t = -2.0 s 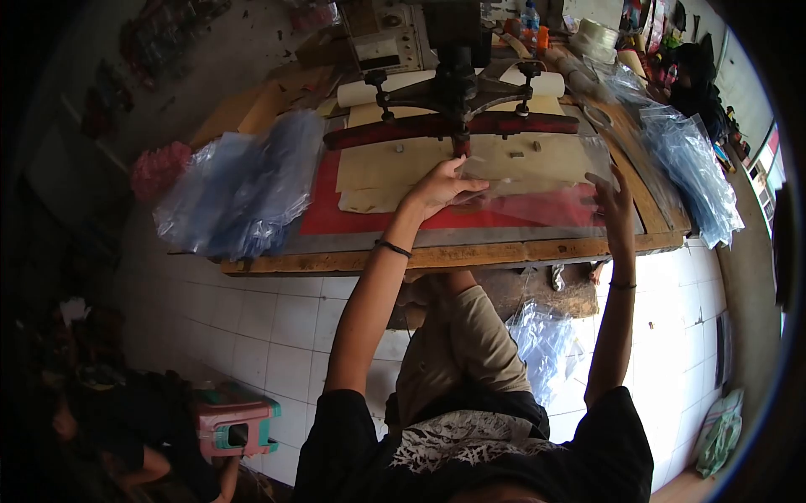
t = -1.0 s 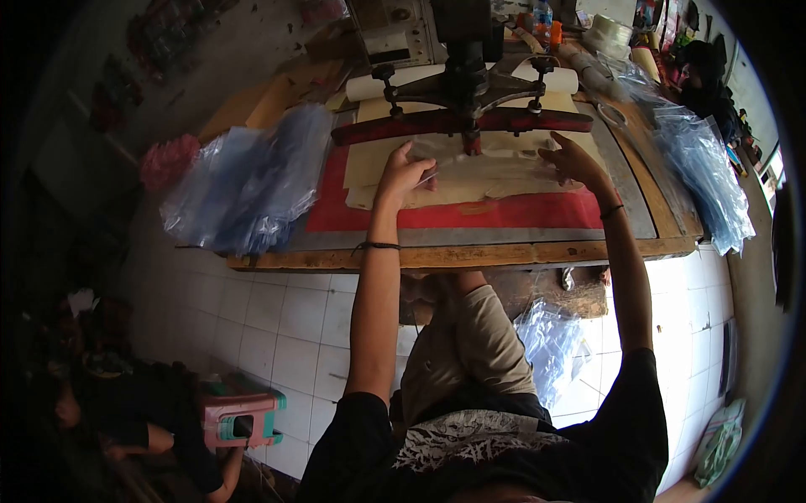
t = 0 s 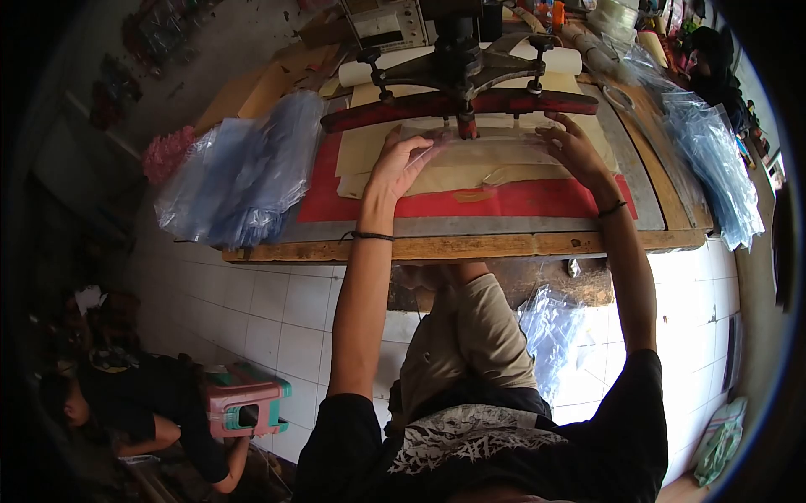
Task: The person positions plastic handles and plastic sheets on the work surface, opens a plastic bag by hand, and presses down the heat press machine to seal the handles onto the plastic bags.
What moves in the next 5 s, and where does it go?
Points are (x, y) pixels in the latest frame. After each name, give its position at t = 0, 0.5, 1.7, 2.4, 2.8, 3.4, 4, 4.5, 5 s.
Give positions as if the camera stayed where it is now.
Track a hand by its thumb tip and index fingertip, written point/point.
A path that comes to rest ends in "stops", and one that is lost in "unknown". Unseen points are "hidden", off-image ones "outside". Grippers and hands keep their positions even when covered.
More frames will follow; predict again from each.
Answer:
left hand: (428, 140)/(424, 123) (428, 137)/(410, 121) (431, 142)/(432, 127) (438, 140)/(438, 122) (429, 131)/(435, 120) (431, 137)/(432, 119) (441, 143)/(443, 119) (464, 150)/(459, 128) (470, 148)/(454, 133)
right hand: (546, 131)/(544, 115) (544, 133)/(546, 118) (533, 158)/(541, 118) (536, 143)/(537, 120) (531, 140)/(533, 120) (541, 143)/(530, 125) (542, 144)/(525, 125) (499, 155)/(496, 133) (519, 141)/(527, 128)

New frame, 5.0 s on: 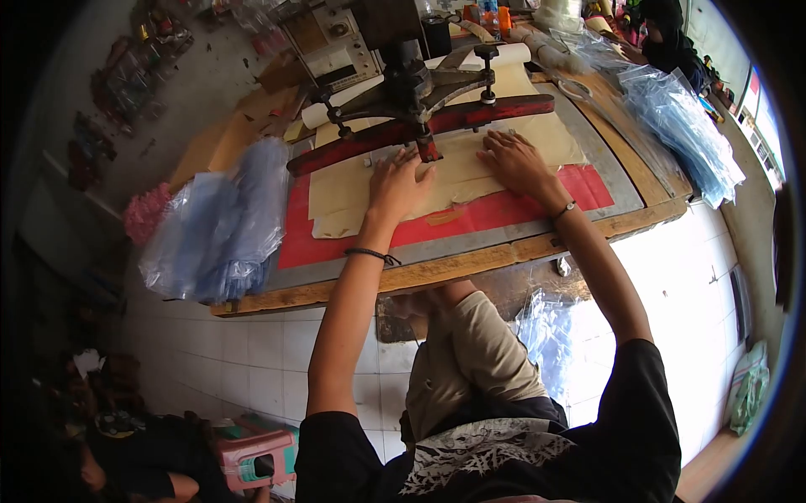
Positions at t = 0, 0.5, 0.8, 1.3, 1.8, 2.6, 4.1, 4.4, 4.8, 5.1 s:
right hand: (482, 154)/(488, 139) (481, 161)/(491, 138) (481, 161)/(490, 140) (482, 164)/(489, 141) (481, 160)/(490, 143) (454, 171)/(456, 145) (481, 155)/(491, 148) (456, 167)/(456, 144) (437, 166)/(442, 143) (479, 157)/(486, 139)

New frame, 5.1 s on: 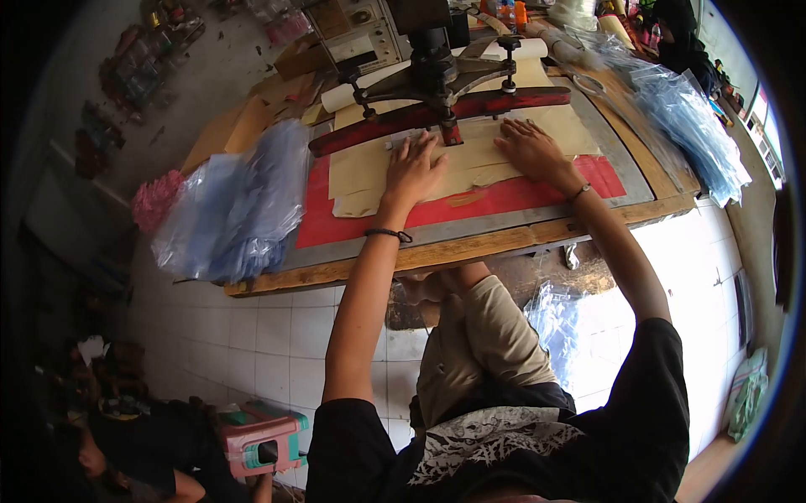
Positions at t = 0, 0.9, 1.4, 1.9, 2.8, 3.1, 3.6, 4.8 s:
clear plastic bag: (471, 151) (450, 148) stops
left hand: (445, 159)/(432, 137) (381, 123)/(386, 120) (356, 102)/(364, 101) (387, 98)/(392, 95) (382, 92)/(385, 94) (378, 84)/(379, 75) (371, 88)/(366, 83) (355, 110)/(353, 124)
right hand: (499, 143)/(505, 127) (552, 103)/(545, 93) (529, 108)/(517, 88) (526, 106)/(513, 87) (523, 108)/(516, 90) (527, 109)/(515, 85) (526, 109)/(517, 86) (532, 108)/(525, 99)

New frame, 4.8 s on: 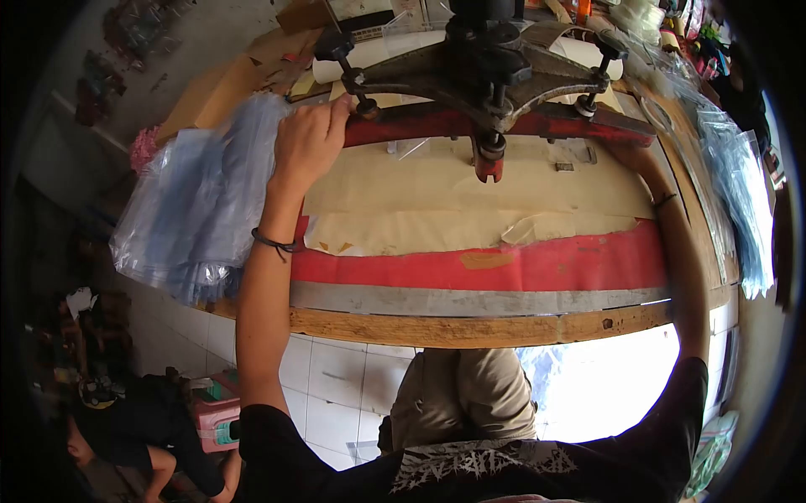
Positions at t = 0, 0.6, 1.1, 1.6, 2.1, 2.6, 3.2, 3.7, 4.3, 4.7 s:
right hand: (595, 132)/(588, 116) (596, 133)/(590, 117) (599, 132)/(593, 117) (637, 88)/(619, 95) (640, 94)/(622, 113) (642, 97)/(624, 112) (637, 100)/(622, 115) (623, 113)/(614, 128) (637, 99)/(626, 117) (642, 99)/(630, 118)

